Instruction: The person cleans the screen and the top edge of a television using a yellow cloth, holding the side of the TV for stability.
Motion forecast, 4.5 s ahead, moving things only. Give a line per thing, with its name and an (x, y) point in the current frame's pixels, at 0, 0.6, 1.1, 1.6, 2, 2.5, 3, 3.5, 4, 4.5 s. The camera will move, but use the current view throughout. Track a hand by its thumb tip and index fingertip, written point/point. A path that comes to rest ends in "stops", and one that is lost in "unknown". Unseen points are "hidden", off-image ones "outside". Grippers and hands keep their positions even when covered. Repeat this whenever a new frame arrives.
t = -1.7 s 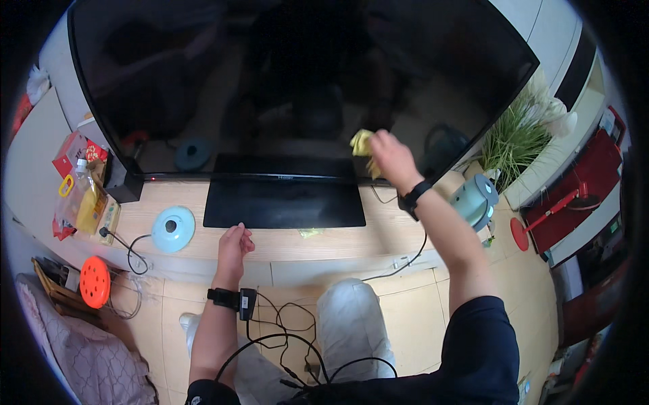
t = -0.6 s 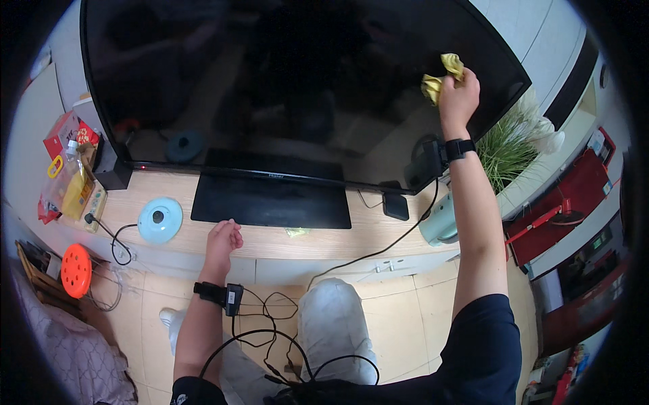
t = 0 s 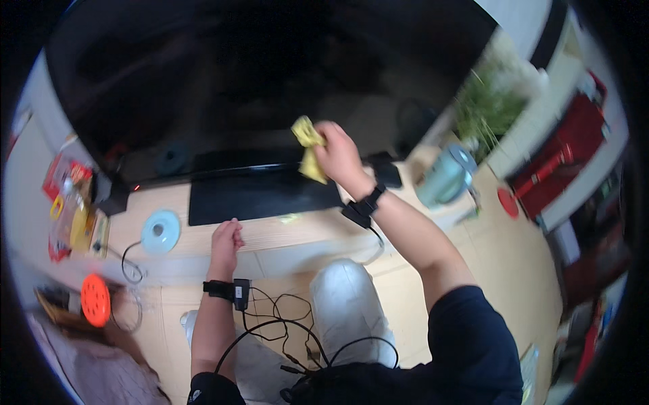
yellow cloth: (309, 147) (457, 173) (410, 273) (408, 275) (403, 279) (396, 285) (409, 290) (395, 269) (351, 218) (343, 220)
left hand: (235, 219)/(238, 228) (314, 219)/(314, 222) (332, 230)/(324, 237) (331, 229)/(325, 236) (308, 227)/(307, 231) (296, 214)/(294, 217) (272, 191)/(274, 199) (286, 194)/(291, 202) (268, 185)/(274, 188) (259, 175)/(261, 176)
right hand: (320, 142)/(319, 130) (473, 170)/(476, 162) (410, 268)/(405, 273) (408, 272)/(405, 273) (392, 272)/(391, 273) (394, 282)/(390, 277) (407, 283)/(402, 280) (399, 258)/(392, 259) (355, 212)/(349, 213) (347, 212)/(346, 213)

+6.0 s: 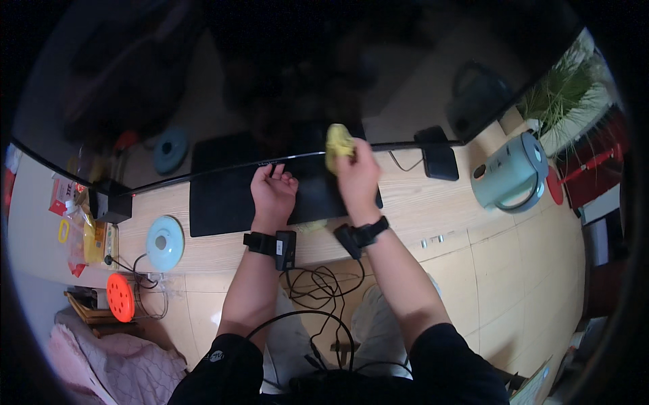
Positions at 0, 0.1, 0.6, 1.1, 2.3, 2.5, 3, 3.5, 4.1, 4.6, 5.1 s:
yellow cloth: (339, 145) (296, 148) (402, 149) (379, 208) (447, 289) (445, 287) (429, 278) (418, 283) (440, 301) (387, 210) (355, 181)
left hand: (268, 166)/(271, 165) (269, 164)/(273, 163) (269, 162)/(273, 163) (288, 173)/(292, 177) (413, 199)/(406, 210) (411, 209)/(406, 219) (376, 206)/(367, 212) (340, 199)/(340, 203) (351, 202)/(346, 205) (296, 176)/(300, 177) (281, 165)/(286, 165)
right hand: (341, 153)/(345, 142) (314, 157)/(317, 145) (408, 145)/(408, 148) (388, 199)/(384, 199) (461, 286)/(452, 285) (458, 285)/(450, 281) (442, 275)/(434, 273) (429, 275)/(431, 282) (446, 297)/(447, 293) (392, 203)/(390, 200) (355, 170)/(361, 163)

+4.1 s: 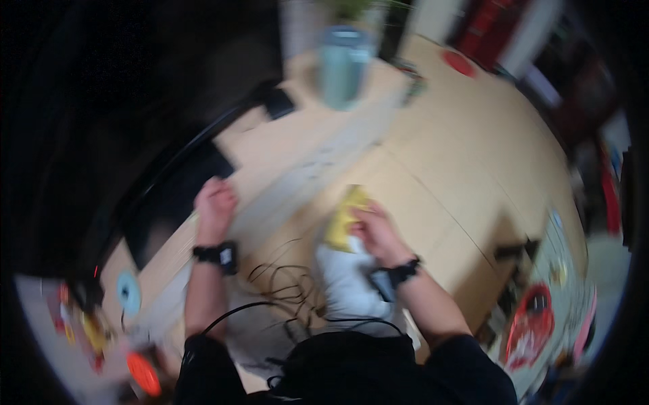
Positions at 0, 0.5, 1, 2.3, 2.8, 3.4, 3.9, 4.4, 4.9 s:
yellow cloth: (347, 217) (240, 172) (211, 168) (249, 194) (242, 217) (277, 155) (250, 170) (256, 148) (216, 151)
left hand: (215, 184)/(212, 189) (170, 192)/(174, 191) (159, 192)/(164, 189) (188, 184)/(197, 186) (206, 200)/(202, 188) (234, 207)/(232, 209) (215, 196)/(218, 198) (170, 187)/(174, 186) (165, 180)/(168, 180)
right hand: (351, 210)/(348, 206) (238, 164)/(239, 163) (205, 160)/(210, 152) (246, 182)/(224, 160) (240, 209)/(215, 190) (277, 141)/(270, 134) (252, 158)/(251, 158) (254, 136)/(254, 135) (215, 132)/(220, 133)

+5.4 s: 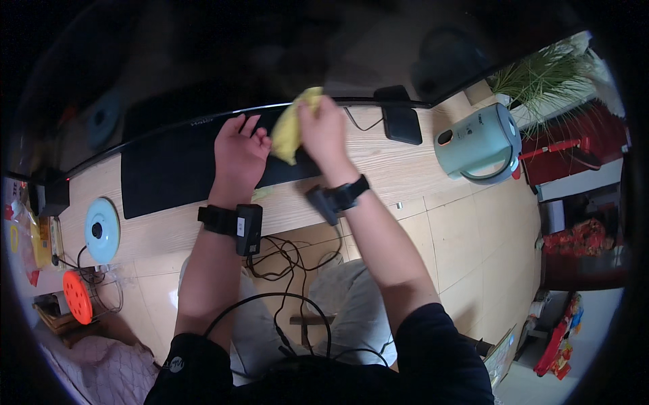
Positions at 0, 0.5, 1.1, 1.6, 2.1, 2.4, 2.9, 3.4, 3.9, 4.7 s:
yellow cloth: (293, 125) (398, 103) (286, 103) (418, 106) (369, 107) (408, 114) (427, 99) (406, 89) (437, 86) (417, 65)
right hand: (309, 103)/(314, 105) (409, 92)/(412, 95) (294, 119)/(294, 103) (418, 102)/(429, 104) (379, 104)/(388, 101) (413, 115)/(418, 113) (434, 97)/(439, 96) (414, 87)/(427, 82) (445, 91)/(455, 85) (408, 69)/(426, 56)

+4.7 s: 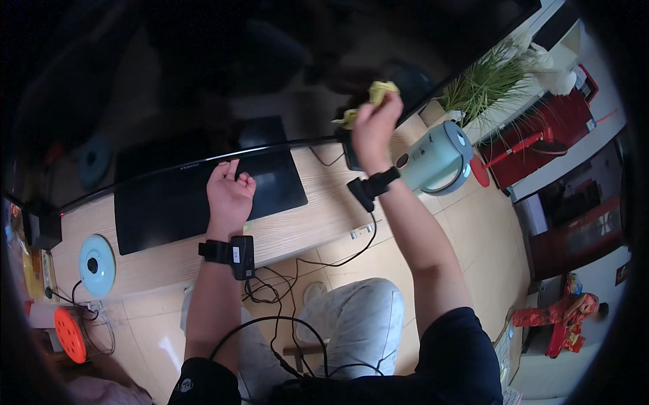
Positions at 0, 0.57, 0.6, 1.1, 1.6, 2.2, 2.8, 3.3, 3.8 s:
yellow cloth: (369, 102) (346, 110) (360, 104) (314, 99) (414, 52) (288, 76) (447, 19) outside outside
left hand: (229, 163)/(233, 161) (226, 165)/(227, 165) (227, 165)/(228, 165) (229, 163)/(232, 162) (230, 162)/(233, 161) (230, 161)/(234, 161) (225, 157)/(234, 159) (213, 152)/(232, 156) (212, 151)/(234, 154)
right hand: (361, 107)/(376, 93) (347, 121)/(353, 104) (360, 113)/(370, 97) (318, 119)/(319, 103) (412, 60)/(425, 46) (312, 91)/(298, 75) (442, 31)/(457, 16) outside (361, 8)/outside

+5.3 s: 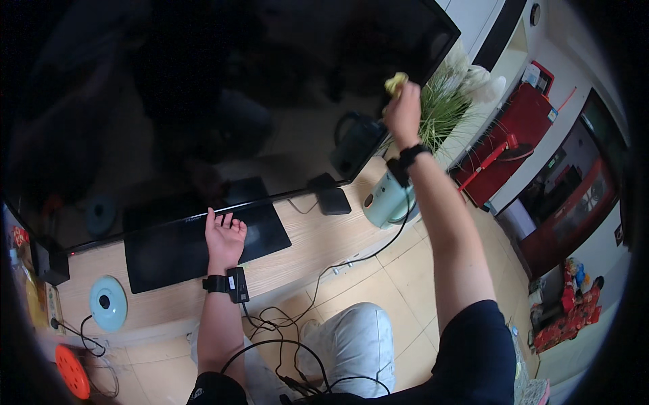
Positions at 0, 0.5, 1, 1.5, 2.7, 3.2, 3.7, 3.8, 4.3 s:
yellow cloth: (394, 85) (356, 161) (420, 80) (288, 77) (437, 53) (348, 2) (426, 41) (424, 48) (437, 55)
right hand: (398, 97)/(398, 86) (360, 155)/(365, 152) (422, 77)/(430, 70) (305, 95)/(302, 75) (446, 44)/(452, 42) (360, 21)/(359, 2) (429, 36)/(436, 28) (435, 42)/(441, 36) (446, 51)/(453, 47)

